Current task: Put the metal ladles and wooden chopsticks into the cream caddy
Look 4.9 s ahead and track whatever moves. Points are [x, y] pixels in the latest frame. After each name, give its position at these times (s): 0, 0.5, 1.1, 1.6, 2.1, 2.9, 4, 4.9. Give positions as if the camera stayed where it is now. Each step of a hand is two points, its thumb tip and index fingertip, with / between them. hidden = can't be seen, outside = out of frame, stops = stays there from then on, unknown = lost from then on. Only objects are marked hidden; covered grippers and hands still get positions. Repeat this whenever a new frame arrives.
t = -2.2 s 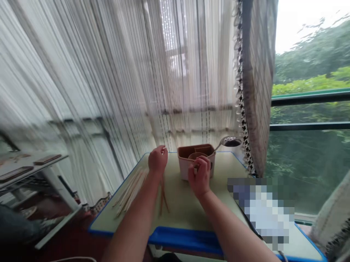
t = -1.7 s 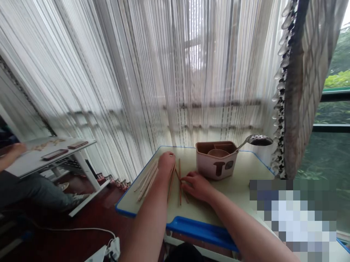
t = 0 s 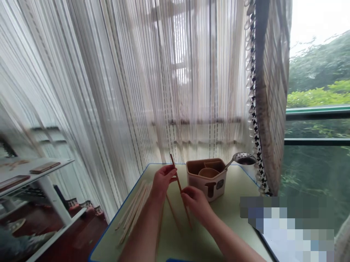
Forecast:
brown wooden chopstick: [180, 189] [199, 160] [211, 132] [207, 137] [203, 144] [203, 152] [203, 157] [203, 157]
left hand: [176, 169]/[174, 166] [200, 149]/[197, 145] [211, 138]/[209, 135] [207, 138]/[207, 135] [204, 139]/[202, 137] [203, 141]/[201, 140] [200, 146]/[197, 142] [150, 203]/[150, 196]
right hand: [183, 194]/[180, 195] [198, 175]/[194, 174] [211, 148]/[208, 148] [205, 147]/[204, 147] [205, 154]/[204, 155] [204, 154]/[202, 155] [204, 157]/[202, 155] [168, 221]/[164, 219]

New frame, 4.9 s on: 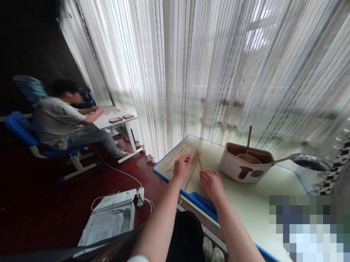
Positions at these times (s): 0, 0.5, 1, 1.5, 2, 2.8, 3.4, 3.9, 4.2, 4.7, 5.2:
brown wooden chopstick: [202, 170] [201, 170] [204, 170] [210, 168] [215, 161] [192, 162] [206, 156] [239, 156] [245, 157] [257, 146] [255, 134]
left hand: [191, 158]/[191, 155] [190, 163]/[192, 160] [191, 164]/[193, 161] [197, 168]/[197, 161] [198, 170]/[198, 167] [187, 162]/[189, 160] [206, 155]/[205, 151] [243, 157]/[242, 152] [253, 151]/[253, 149] [265, 129]/[263, 127] [256, 125]/[254, 124]
right hand: [201, 174]/[198, 172] [196, 181]/[192, 178] [210, 179]/[208, 181] [219, 176]/[218, 175] [232, 176]/[232, 173] [214, 173]/[213, 172] [212, 176]/[208, 171] [233, 177]/[233, 171] [238, 175]/[237, 172] [256, 164]/[252, 162] [261, 151]/[256, 153]

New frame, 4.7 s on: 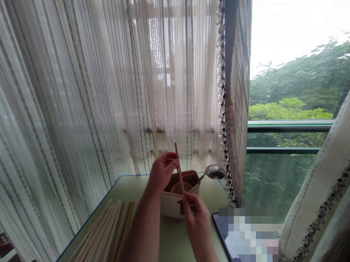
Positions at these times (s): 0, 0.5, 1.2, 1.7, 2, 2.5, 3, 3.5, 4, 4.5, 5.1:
brown wooden chopstick: [180, 177] [176, 163] [173, 153] [171, 158] [174, 158] [176, 162] [175, 164] [176, 165] [176, 168] [175, 168] [174, 170]
left hand: [179, 159]/[179, 156] [173, 155]/[172, 152] [174, 155]/[172, 151] [170, 154]/[169, 151] [174, 156]/[174, 152] [176, 156]/[175, 154] [172, 156]/[170, 152] [173, 157]/[170, 152] [173, 157]/[170, 152] [174, 155]/[172, 151] [174, 158]/[172, 155]
right hand: [185, 198]/[183, 195] [186, 179]/[183, 182] [182, 165]/[178, 166] [177, 168]/[174, 169] [179, 168]/[176, 168] [180, 169]/[178, 169] [179, 170]/[177, 171] [179, 169]/[177, 169] [180, 173]/[178, 173] [178, 172]/[176, 173] [176, 172]/[175, 173]

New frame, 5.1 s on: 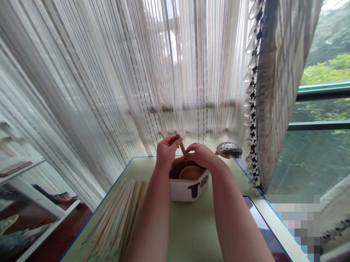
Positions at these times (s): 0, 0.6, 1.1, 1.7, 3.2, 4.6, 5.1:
brown wooden chopstick: hidden hidden hidden hidden [145, 217] [174, 130] [185, 128]
left hand: [182, 138]/[180, 136] [182, 140]/[181, 136] [183, 144]/[182, 138] [172, 136]/[168, 126] [125, 214]/[127, 200] [170, 124]/[170, 118] [178, 124]/[177, 119]
right hand: [186, 155]/[185, 155] [187, 155]/[188, 157] [189, 156]/[186, 150] [192, 153]/[188, 149] [155, 234]/[151, 229] [188, 148]/[187, 147] [187, 142]/[186, 144]

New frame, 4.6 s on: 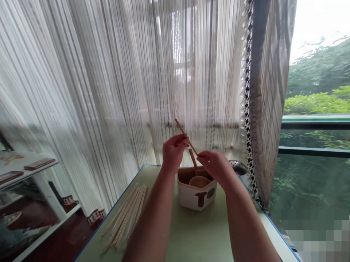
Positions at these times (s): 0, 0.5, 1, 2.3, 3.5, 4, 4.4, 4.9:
brown wooden chopstick: [190, 143] [195, 142] [194, 150] [195, 160] stops
brown wooden chopstick: hidden hidden hidden hidden [137, 242] [151, 226] [157, 213] [130, 224]
left hand: [189, 139]/[188, 135] [192, 139]/[191, 135] [193, 141]/[192, 139] [192, 148]/[191, 149] [147, 196]/[148, 185] [129, 212]/[129, 202] [130, 211]/[131, 204] [123, 215]/[128, 207]
right hand: [199, 158]/[197, 158] [197, 154]/[196, 155] [197, 159]/[195, 157] [198, 163]/[195, 163] [161, 210]/[157, 209] [154, 235]/[153, 235] [170, 220]/[167, 213] [156, 225]/[150, 225]

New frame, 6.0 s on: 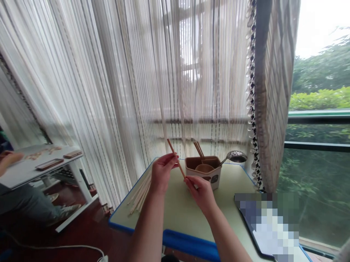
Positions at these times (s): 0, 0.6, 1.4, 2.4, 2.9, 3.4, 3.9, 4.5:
brown wooden chopstick: [178, 163] [195, 133] [198, 139] [204, 146] stops
left hand: [177, 159]/[176, 154] [195, 131]/[193, 129] [197, 135]/[195, 133] [201, 137]/[201, 137] [202, 139]/[201, 139] [199, 141]/[200, 140] stops
right hand: [187, 180]/[184, 179] [201, 146]/[199, 148] [205, 152]/[203, 153] [205, 151]/[203, 151] [205, 151]/[203, 152] [205, 152]/[202, 153] stops

